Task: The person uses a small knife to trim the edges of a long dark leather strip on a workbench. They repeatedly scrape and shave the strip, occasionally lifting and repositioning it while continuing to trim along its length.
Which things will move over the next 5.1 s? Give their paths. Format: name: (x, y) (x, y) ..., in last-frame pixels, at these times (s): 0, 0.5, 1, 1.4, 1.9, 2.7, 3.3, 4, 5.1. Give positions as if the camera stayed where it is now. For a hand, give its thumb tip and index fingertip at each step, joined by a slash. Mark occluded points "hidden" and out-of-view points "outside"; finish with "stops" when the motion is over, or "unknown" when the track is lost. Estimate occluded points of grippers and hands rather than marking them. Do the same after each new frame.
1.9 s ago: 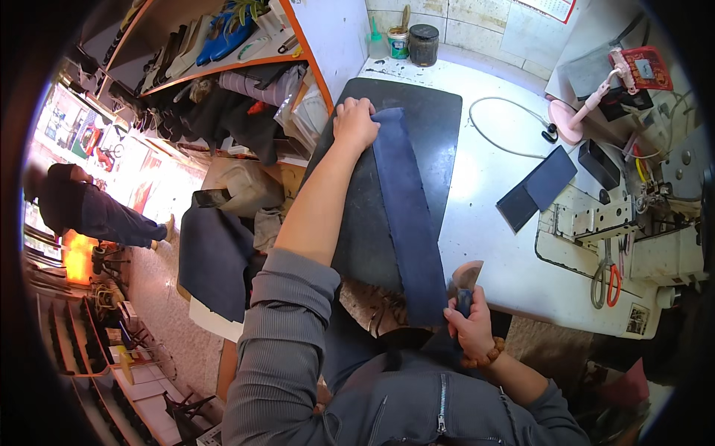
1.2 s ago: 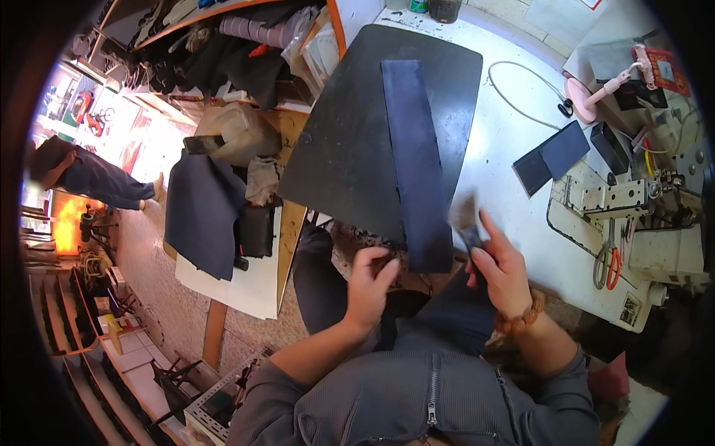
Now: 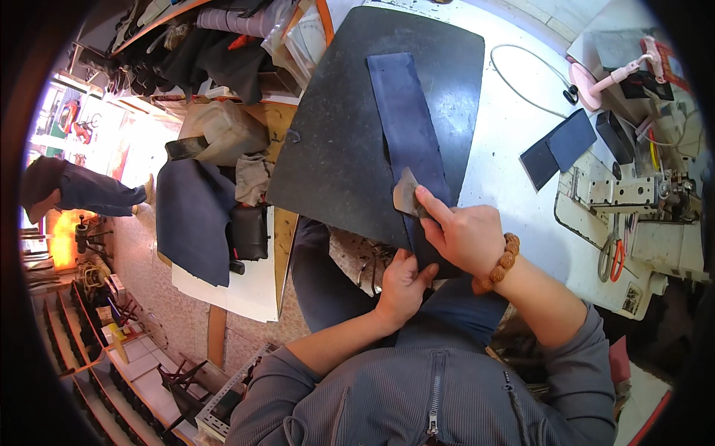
long dark blue leather strip: (414, 154) (426, 183) (428, 175) (430, 171) (437, 202) (440, 192) (443, 219) (445, 208) (444, 206)
small curved-blade knife: (418, 206) (431, 239) (426, 217) (424, 201) (431, 237) (428, 209) (434, 240) (428, 216) (431, 223)
left hand: (434, 267)/(433, 254) (431, 265)/(432, 259) (433, 267)/(432, 258) (434, 268)/(429, 264) (435, 264)/(437, 256) (433, 269)/(428, 270) (428, 263)/(431, 262) (434, 266)/(427, 268) (436, 265)/(421, 277)
right hand: (429, 223)/(422, 191) (439, 256)/(435, 224) (436, 233)/(429, 202) (434, 219)/(430, 188) (439, 253)/(435, 224) (437, 224)/(431, 195) (444, 255)/(439, 225) (438, 233)/(432, 203) (439, 239)/(436, 208)

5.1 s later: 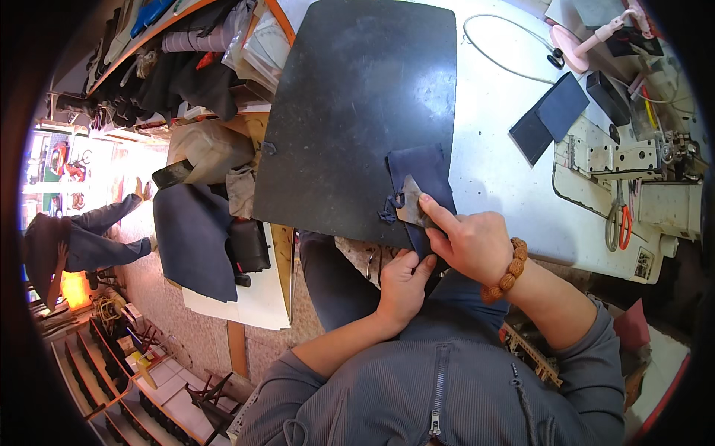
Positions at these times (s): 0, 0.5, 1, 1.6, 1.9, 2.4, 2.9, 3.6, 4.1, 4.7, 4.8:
long dark blue leather strip: (433, 195) (434, 177) (434, 215) (437, 202) (435, 191) (432, 187) (444, 226) (471, 201) (441, 183) (414, 163) (413, 152)
small curved-blade knife: (422, 215) (421, 201) (392, 147) (436, 237) (426, 222) (421, 205) (412, 151) (520, 202) (493, 185) (455, 133) (450, 109)
left hand: (435, 256)/(421, 270) (437, 259)/(421, 274) (438, 252)/(425, 273) (428, 253)/(439, 248) (431, 255)/(433, 254) (431, 255)/(434, 252) (435, 248)/(432, 266) (458, 226)/(442, 193) (359, 126)/(338, 100) (418, 253)/(424, 263) (405, 242)/(414, 248)
right hand: (433, 231)/(425, 200) (436, 220)/(425, 186) (402, 157)/(392, 127) (446, 256)/(437, 223) (436, 239)/(426, 204) (433, 218)/(423, 188) (421, 172)/(413, 135) (499, 224)/(499, 213) (471, 205)/(470, 190) (433, 153)/(434, 138) (429, 129)/(430, 115)

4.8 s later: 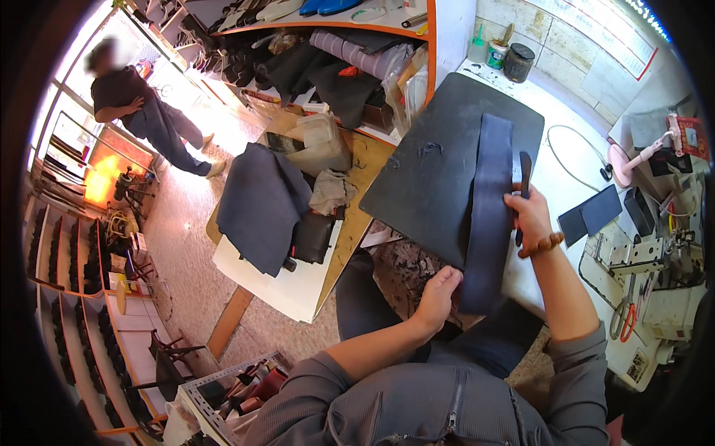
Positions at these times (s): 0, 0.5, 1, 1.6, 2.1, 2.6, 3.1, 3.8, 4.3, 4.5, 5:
long dark blue leather strip: (490, 210) (489, 190) (491, 183) stops
small curved-blade knife: (524, 187) (518, 158) (498, 231) (497, 245) (496, 243) (495, 243) (495, 244) (476, 294) (478, 280) (479, 269) (482, 227)
right hand: (506, 196)/(509, 188) (502, 163)/(504, 159) (506, 248)/(504, 224) (502, 261)/(501, 236) (503, 260)/(500, 237) unknown

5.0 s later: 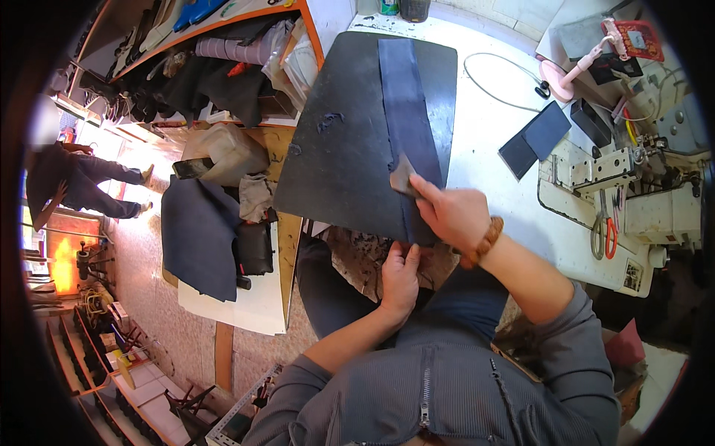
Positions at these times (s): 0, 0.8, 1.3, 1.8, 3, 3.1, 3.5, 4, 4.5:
long dark blue leather strip: (410, 132) (416, 131) (410, 134) (414, 132) (412, 139) (412, 140) (409, 149) (405, 137) (407, 137)
small curved-blade knife: (412, 187) (412, 177) (408, 192) (441, 202) (432, 213) (430, 214) (424, 217) (388, 228) (372, 233)
left hand: (415, 244)/(418, 246) (415, 247)/(416, 246) (426, 254)/(404, 211) (428, 196)/(406, 147) (409, 233)/(412, 240) (411, 231)/(416, 242) (362, 228)/(371, 234) (381, 232)/(390, 236) (383, 238)/(386, 224)
right hand: (425, 208)/(418, 187) (422, 194)/(415, 172) (422, 216)/(414, 191) (449, 221)/(442, 196) (441, 230)/(435, 205) (440, 231)/(433, 206) (435, 233)/(425, 208) (403, 245)/(392, 219) (389, 250)/(377, 229)

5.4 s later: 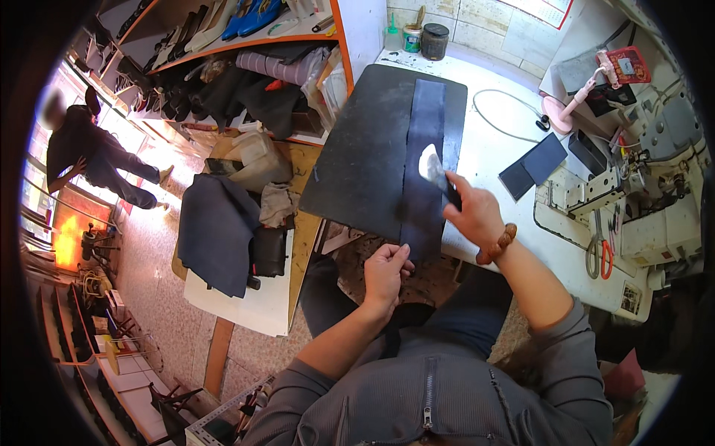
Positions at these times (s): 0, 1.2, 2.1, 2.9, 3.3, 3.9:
small curved-blade knife: (442, 182) (446, 255) (441, 250) (458, 212) (431, 262) (429, 260)
left hand: (406, 247)/(408, 255) (422, 251)/(428, 259) (423, 252)/(428, 258) (420, 251)/(424, 259) (421, 253)/(428, 255) (423, 257)/(424, 249)
right hand: (449, 203)/(448, 174) (454, 280)/(444, 256) (444, 273)/(437, 250) (460, 226)/(448, 205) (440, 277)/(436, 245) (437, 277)/(433, 246)

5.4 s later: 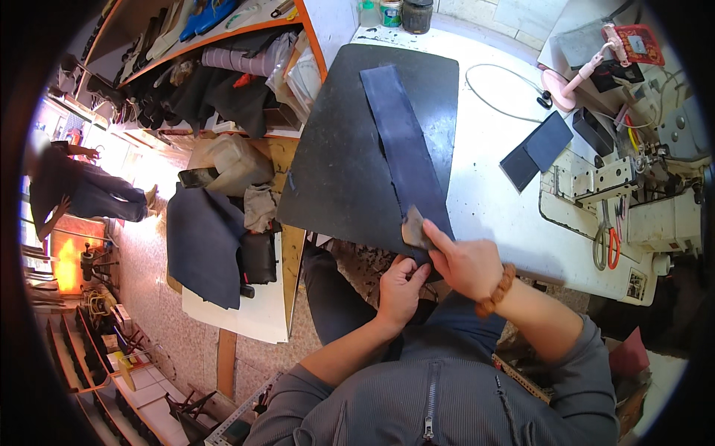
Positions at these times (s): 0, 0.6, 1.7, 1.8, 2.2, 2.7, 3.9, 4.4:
long dark blue leather strip: (408, 159) (409, 160) (445, 175) (437, 160) stops
small curved-blade knife: (423, 239) (398, 176) (528, 236) (523, 210) (531, 207) (532, 213) stops
small dark rectangular leather piece: (536, 151) (536, 151) (536, 151) (536, 151) (536, 151) (532, 149) (261, 258) (341, 304)
left hand: (426, 267)/(422, 274) (427, 267)/(418, 278) (385, 83)/(364, 71) (387, 86)/(338, 70) (328, 170)/(300, 139) (429, 300)/(421, 279) (233, 242)/(234, 200) (336, 299)/(321, 264)
right hand: (435, 254)/(429, 223) (407, 188)/(401, 163) (501, 259)/(500, 241) (501, 223)/(507, 212) (524, 221)/(533, 210) (527, 154)/(538, 138) (357, 248)/(363, 189) (347, 263)/(338, 261)

